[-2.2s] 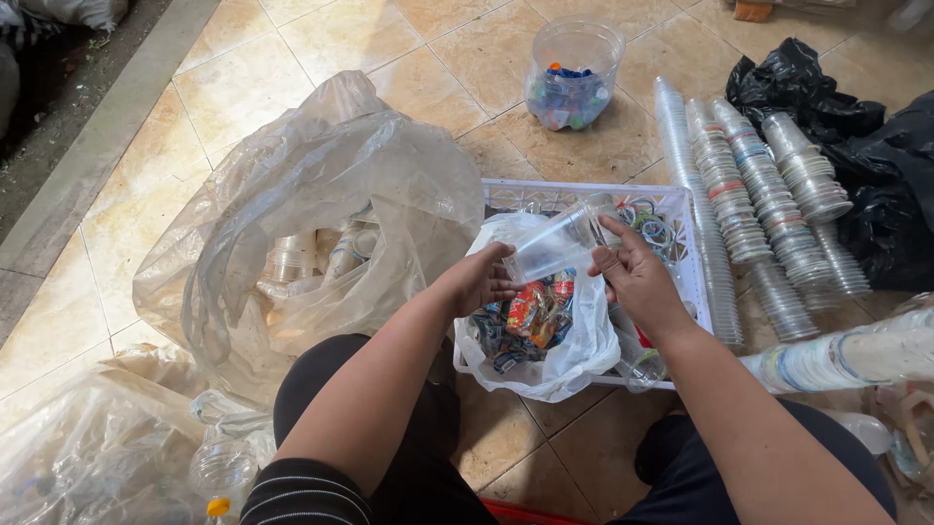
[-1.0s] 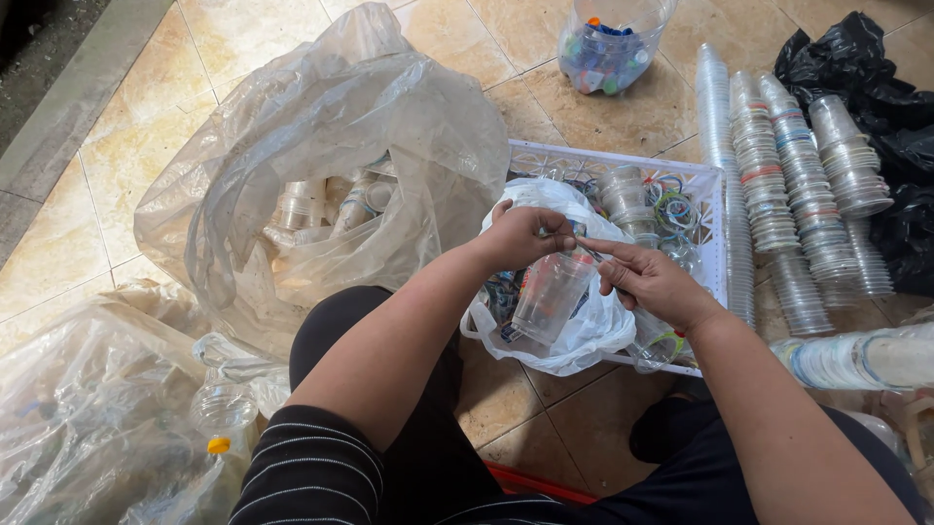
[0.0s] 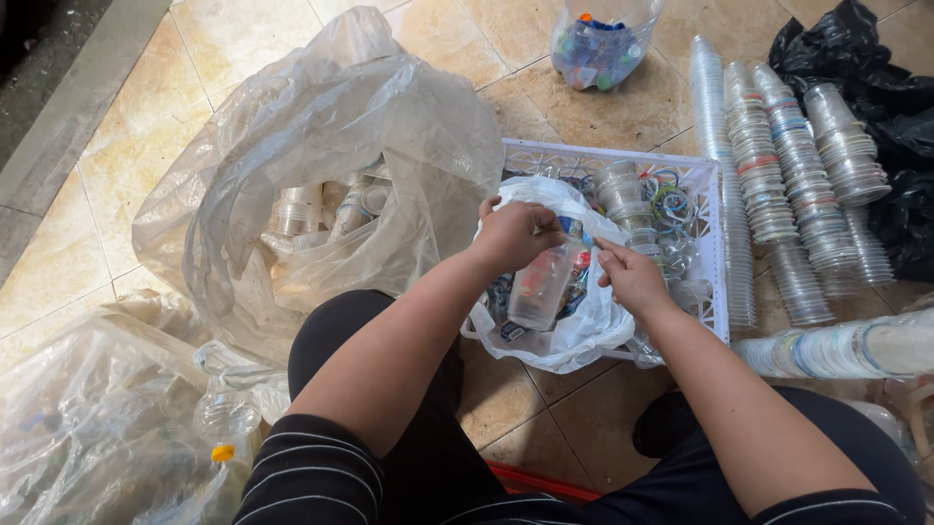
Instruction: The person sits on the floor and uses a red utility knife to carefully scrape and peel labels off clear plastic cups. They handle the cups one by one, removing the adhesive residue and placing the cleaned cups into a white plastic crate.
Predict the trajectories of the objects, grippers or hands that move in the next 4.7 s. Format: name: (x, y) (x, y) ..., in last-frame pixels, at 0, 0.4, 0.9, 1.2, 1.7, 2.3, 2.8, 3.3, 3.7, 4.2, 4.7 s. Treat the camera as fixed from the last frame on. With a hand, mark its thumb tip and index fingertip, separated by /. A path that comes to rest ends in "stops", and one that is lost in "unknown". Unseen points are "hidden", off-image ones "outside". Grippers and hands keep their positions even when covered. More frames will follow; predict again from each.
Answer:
red utility knife: (610, 265) (642, 326) (626, 309) (627, 307) (629, 301) (629, 300) (638, 302) (630, 315) (615, 296) (607, 283) (621, 310)
clear plastic cup: (543, 281) (555, 274) (537, 288) (541, 290) (541, 284) (544, 284) (545, 266) (554, 239) stops
left hand: (563, 238)/(557, 239) (551, 205)/(553, 213) (551, 230)/(550, 235) (549, 230)/(550, 236) (549, 226)/(553, 233) (551, 223)/(555, 231) (562, 234)/(558, 230) (562, 241)/(560, 248) (566, 246)/(565, 255) stops
right hand: (601, 255)/(596, 241) (615, 265)/(611, 257) (594, 252)/(576, 237) (594, 253)/(578, 234) (606, 248)/(585, 234) (608, 247)/(586, 231) (618, 236)/(604, 226) (588, 263)/(587, 241) stops

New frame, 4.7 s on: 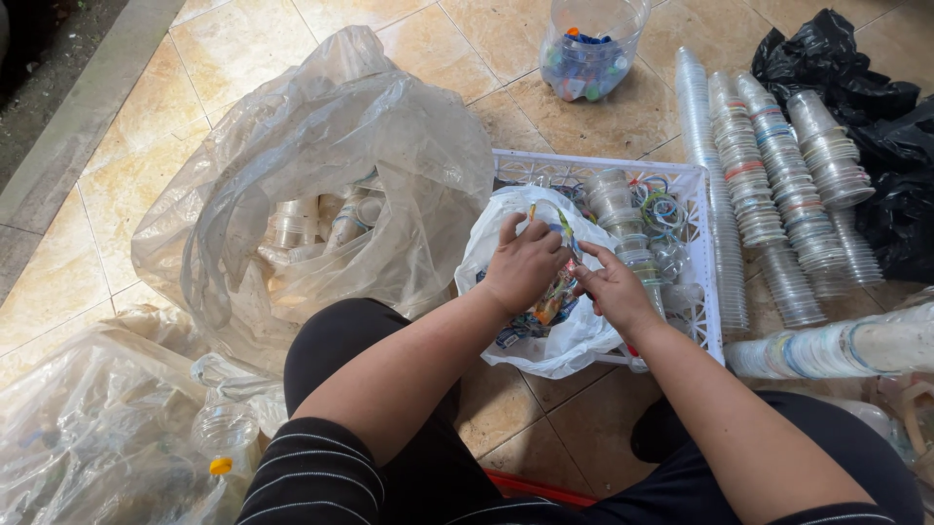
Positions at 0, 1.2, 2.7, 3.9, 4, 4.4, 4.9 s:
red utility knife: (613, 314) (591, 265) (596, 270) (621, 312) stops
clear plastic cup: (543, 245) (541, 244) (547, 246) (537, 298) stops
left hand: (559, 249)/(556, 258) (558, 260)/(551, 258) (553, 256)/(546, 259) (535, 236)/(542, 246) (536, 238)/(544, 248) (543, 241)/(548, 249) (545, 235)/(550, 243)
right hand: (577, 267)/(579, 243) (584, 269)/(575, 250) (587, 271)/(580, 253) (585, 265)/(572, 234) (586, 264)/(571, 237) (585, 264)/(568, 244) (591, 253)/(574, 234)

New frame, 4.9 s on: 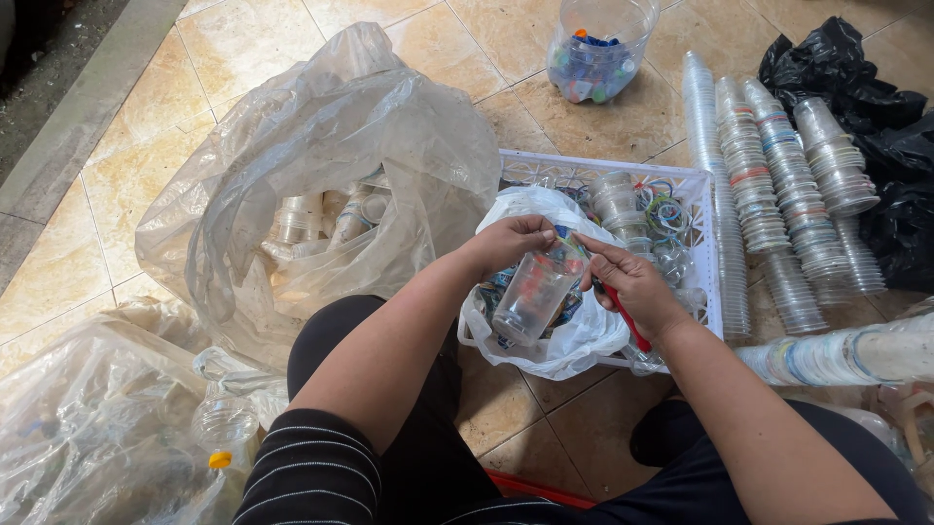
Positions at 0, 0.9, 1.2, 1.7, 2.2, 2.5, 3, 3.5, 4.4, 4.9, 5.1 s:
red utility knife: (622, 311) (637, 309) (636, 311) (615, 309) (632, 311) (622, 311) (622, 312) (627, 304) (623, 308) (639, 307) (634, 296)
clear plastic cup: (537, 292) (538, 294) (541, 301) (537, 297) (539, 291) (544, 286) (544, 281) (546, 275) (557, 282) (547, 275) (549, 245)
left hand: (551, 235)/(556, 243) (555, 237)/(559, 240) (556, 242)/(557, 245) (556, 244)/(554, 245) (547, 236)/(547, 238) (541, 228)/(544, 235) (542, 231)/(544, 236) (536, 219)/(538, 223) (545, 231)/(548, 234) (558, 230)/(556, 225) (559, 228)/(561, 229)
right hand: (597, 254)/(581, 235) (602, 261)/(579, 245) (600, 262)/(579, 244) (583, 263)/(574, 244) (610, 258)/(598, 242) (600, 257)/(583, 233) (596, 256)/(580, 238) (609, 248)/(595, 223) (595, 255)/(583, 237) (620, 257)/(610, 240) (627, 244)/(612, 232)

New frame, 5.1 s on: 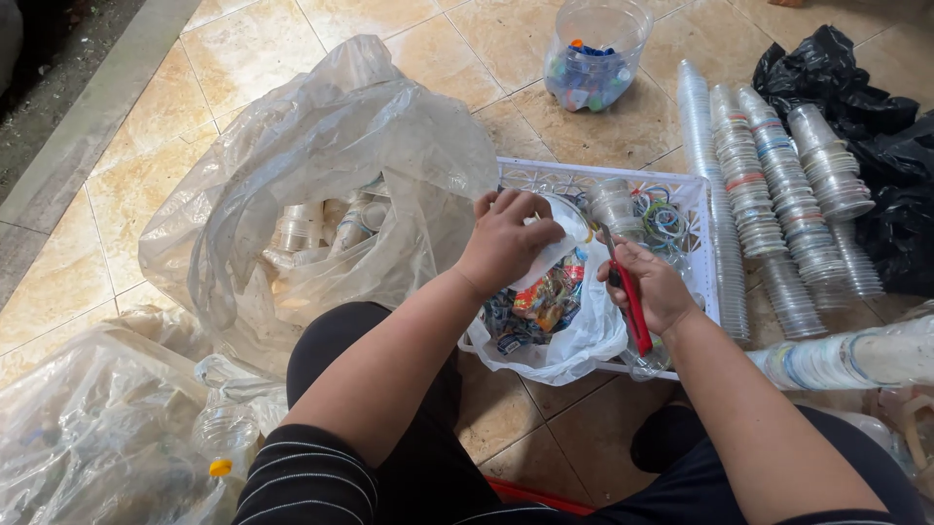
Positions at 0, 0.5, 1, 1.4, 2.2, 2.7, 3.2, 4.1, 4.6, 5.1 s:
red utility knife: (632, 299) (635, 305) (616, 315) (605, 318) (617, 305) (609, 304) (635, 324) (617, 316) (636, 303) (637, 292)
clear plastic cup: (547, 249) (572, 221) (563, 213) (560, 225) (538, 309) (539, 302) (542, 289) (530, 260) (562, 261) (576, 247)
left hand: (557, 232)/(559, 234) (554, 243)/(562, 248) (561, 265)/(565, 245) (554, 250)/(561, 246) (541, 249)/(555, 254) (551, 253)/(556, 255) (549, 237)/(551, 241) (533, 219)/(538, 215) (555, 248)/(563, 256) (551, 246)/(547, 223)
right hand: (624, 248)/(609, 236) (614, 252)/(602, 233) (609, 254)/(599, 237) (592, 263)/(581, 242) (582, 274)/(569, 247) (584, 272)/(570, 248) (612, 260)/(606, 241) (596, 264)/(583, 261) (610, 253)/(610, 256) (607, 254)/(614, 251)

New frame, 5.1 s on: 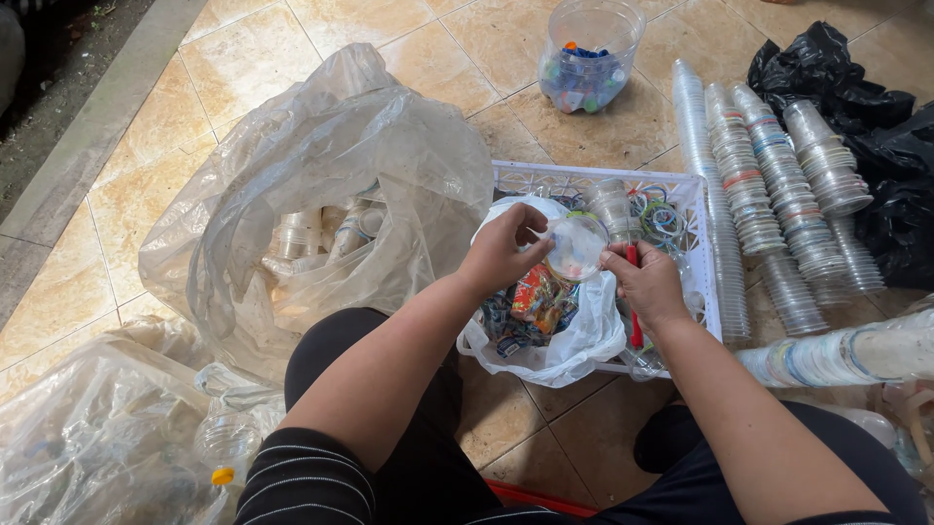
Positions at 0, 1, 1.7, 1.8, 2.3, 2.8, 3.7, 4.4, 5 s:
red utility knife: (633, 292) (630, 298) (631, 306) (634, 312) (673, 313) outside (838, 433) (733, 304) (689, 317)
clear plastic cup: (572, 248) (552, 235) (560, 226) (572, 230) (719, 258) outside (822, 420) (835, 383) (835, 383)
clear plastic cup with green rim: hidden hidden hidden hidden (632, 343) (632, 343) (632, 343) (632, 343) (667, 336)
left hand: (547, 247)/(542, 225) (526, 225)/(525, 211) (523, 228)/(517, 217) (527, 229)/(521, 219) (557, 230)/(552, 215) (623, 242)/(635, 232) (611, 275)/(614, 266) (587, 238)/(586, 229) (567, 229)/(569, 219)
right hand: (603, 254)/(610, 251) (605, 249)/(603, 241) (628, 235)/(619, 235) (631, 235)/(619, 245) (672, 230)/(663, 249) outside (803, 421)/(833, 434) (709, 326)/(711, 303) (683, 328)/(688, 324)

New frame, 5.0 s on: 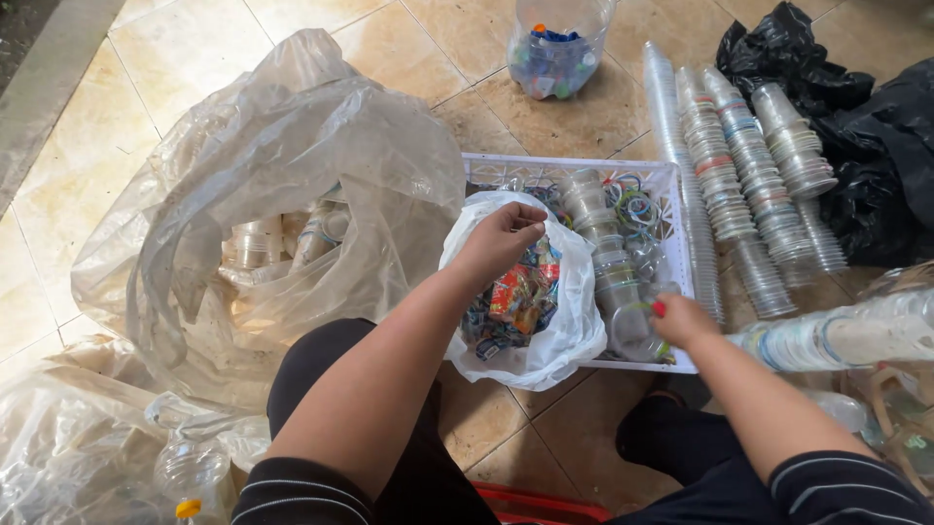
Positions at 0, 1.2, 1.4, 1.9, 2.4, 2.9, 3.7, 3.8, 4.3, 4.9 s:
red utility knife: (660, 309) (618, 279) (615, 291) (605, 290) (594, 280) (592, 283) (584, 297) (600, 308) (592, 296) (597, 297)
clear plastic cup with green rim: (639, 330) (499, 257) (504, 257) (505, 266) (507, 273) (503, 283) (498, 282) (502, 280) (501, 285) (497, 286)
left hand: (538, 229)/(540, 218) (538, 257)/(506, 191) (543, 243)/(506, 192) (546, 250)/(506, 204) (544, 249)/(514, 199) (529, 229)/(521, 237) (532, 236)/(523, 239) (527, 228)/(518, 231) (504, 214)/(510, 228) (507, 222)/(516, 225)
right hand: (654, 320)/(659, 316) (596, 211)/(579, 209) (577, 236)/(563, 214) (561, 249)/(546, 222) (563, 250)/(546, 228) (557, 258)/(538, 232) (552, 248)/(543, 232) (566, 247)/(558, 233) (563, 246)/(542, 225) (562, 251)/(540, 235)

